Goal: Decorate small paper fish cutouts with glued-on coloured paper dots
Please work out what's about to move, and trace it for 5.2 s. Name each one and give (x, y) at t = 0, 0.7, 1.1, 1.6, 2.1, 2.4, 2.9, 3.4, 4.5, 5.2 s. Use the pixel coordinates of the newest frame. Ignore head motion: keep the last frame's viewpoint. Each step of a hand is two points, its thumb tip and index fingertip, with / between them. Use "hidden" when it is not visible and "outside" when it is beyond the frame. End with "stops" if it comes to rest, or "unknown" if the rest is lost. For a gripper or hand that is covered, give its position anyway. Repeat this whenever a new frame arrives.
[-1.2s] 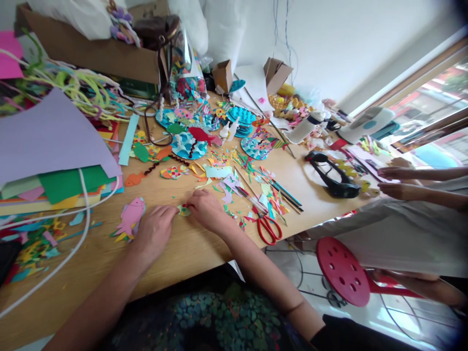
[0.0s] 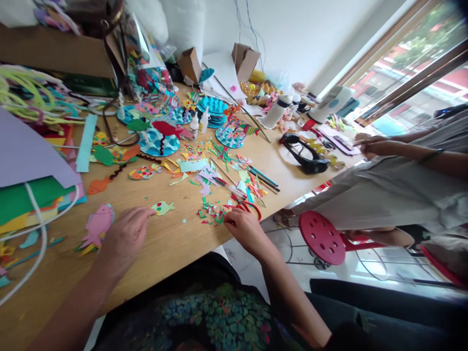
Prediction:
left hand: (147, 219)/(156, 215) (145, 220)/(154, 216) (146, 220)/(154, 218) (145, 218)/(153, 215) (142, 219)/(153, 213) (143, 220)/(154, 213) (142, 220)/(153, 213) (142, 222)/(153, 214) (164, 195)/(166, 199) (162, 199)/(161, 204)
right hand: (227, 222)/(224, 227) (224, 198)/(219, 199) (213, 192)/(210, 193) (212, 164)/(207, 165) (200, 146)/(198, 146) (200, 146)/(198, 146) (195, 147)/(197, 145) (200, 146)/(198, 147) (167, 195)/(169, 196) (167, 200)/(164, 202)

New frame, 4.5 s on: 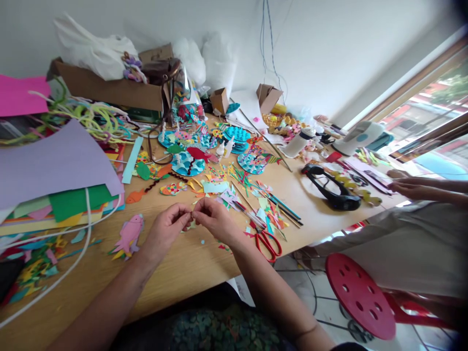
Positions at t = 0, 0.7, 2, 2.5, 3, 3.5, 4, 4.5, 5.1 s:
tiny orange-red paper dot: (192, 212) (188, 215) (188, 225) (185, 224) (185, 223) (185, 224) hidden hidden hidden
left hand: (192, 214)/(192, 217) (189, 217)/(186, 221) (167, 230)/(179, 228) (165, 232)/(179, 227) stops
right hand: (194, 214)/(195, 216) (192, 219)/(190, 220) (192, 226)/(189, 229) (188, 227)/(185, 229) (187, 225)/(187, 228) (188, 224)/(187, 227) (190, 231)/(184, 230) stops

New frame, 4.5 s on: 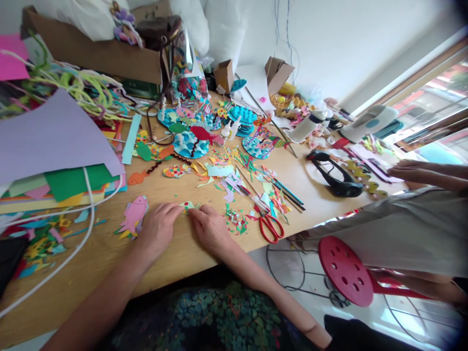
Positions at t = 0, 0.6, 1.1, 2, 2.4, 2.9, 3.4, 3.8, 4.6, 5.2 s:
left hand: (169, 217)/(187, 210) (169, 216)/(186, 210) (169, 216)/(186, 210) (175, 213)/(189, 211) (175, 212)/(191, 210) (177, 212)/(192, 211) (173, 210)/(188, 208) (182, 212)/(181, 213) stops
right hand: (195, 217)/(187, 212) (197, 216)/(188, 212) (194, 215)/(187, 212) (202, 220)/(194, 219) (204, 217)/(194, 213) (195, 212)/(185, 212) (213, 201)/(204, 199) (254, 206)/(249, 208) (241, 212)/(237, 211) (232, 208)/(228, 209)

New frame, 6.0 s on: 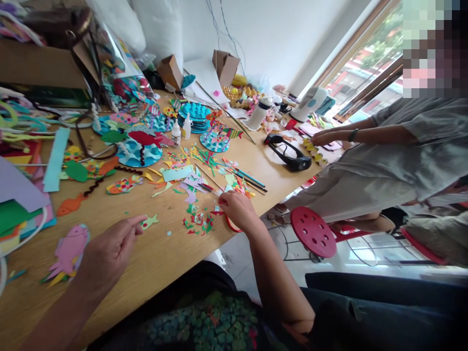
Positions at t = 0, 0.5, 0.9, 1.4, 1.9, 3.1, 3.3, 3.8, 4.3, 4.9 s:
left hand: (135, 229)/(146, 220) (135, 231)/(147, 223) (137, 233)/(151, 226) (147, 229)/(157, 224) (108, 218)/(118, 211) (136, 206)/(144, 203) (140, 204)/(148, 201) (198, 184)/(197, 181) (202, 181)/(199, 175) (193, 176)/(191, 174)
right hand: (221, 205)/(219, 207) (212, 225)/(209, 226) (199, 191)/(194, 193) (201, 190)/(202, 198) (194, 188)/(189, 188) (193, 183)/(191, 184) (195, 181)/(192, 182) (203, 179)/(202, 179) (206, 174)/(203, 175) (200, 178)/(195, 172)

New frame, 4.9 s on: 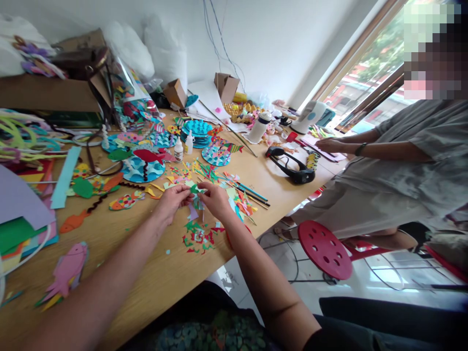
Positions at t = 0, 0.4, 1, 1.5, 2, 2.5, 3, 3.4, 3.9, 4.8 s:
red-handled scissors: (228, 237) (228, 237) (235, 235) (234, 256) (217, 256) (215, 249) (216, 248) (221, 246) (225, 244) (227, 244)
green paper scrap: (195, 189) (185, 189) (183, 202) (188, 210) (192, 209) (196, 212) (200, 215) (203, 219) stops
left hand: (193, 192)/(192, 190) (186, 193)/(183, 190) (185, 208)/(180, 206) (187, 218)/(182, 217) (190, 217)/(186, 215) (197, 217)/(193, 218) (202, 221)/(199, 221) (203, 221)/(198, 223) (204, 218)/(199, 220) (209, 226)/(204, 226)
right hand: (201, 194)/(196, 188) (216, 197)/(213, 193) (239, 234)/(236, 230) (222, 240)/(231, 247) (202, 250)/(212, 249) (198, 240)/(207, 243) (200, 240)/(210, 244) (201, 242)/(214, 247) (204, 241)/(217, 248) (205, 244)/(219, 248)

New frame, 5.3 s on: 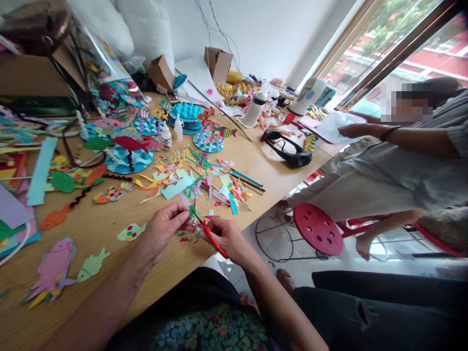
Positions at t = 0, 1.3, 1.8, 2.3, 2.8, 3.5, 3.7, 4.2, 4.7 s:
red-handled scissors: (209, 234) (207, 235) (208, 219) (202, 211) (200, 211) (197, 235) (196, 235) (197, 235) (200, 235)
green paper scrap: (192, 211) (192, 215) (192, 217) (193, 217) (190, 215) (180, 209) (179, 210) (182, 212) (183, 213)
left hand: (195, 213)/(190, 214) (193, 215)/(190, 216) (193, 216)/(189, 217) (196, 221)/(195, 221) (195, 219)/(192, 220) (182, 209)/(179, 211) (182, 211)/(178, 213) stops
right hand: (196, 234)/(212, 238) (195, 235)/(210, 238) (198, 227)/(207, 225) (194, 217)/(200, 212) (190, 216)/(197, 210) (187, 234)/(198, 236) (185, 231)/(196, 235) (186, 232)/(199, 237) (188, 232)/(200, 239)

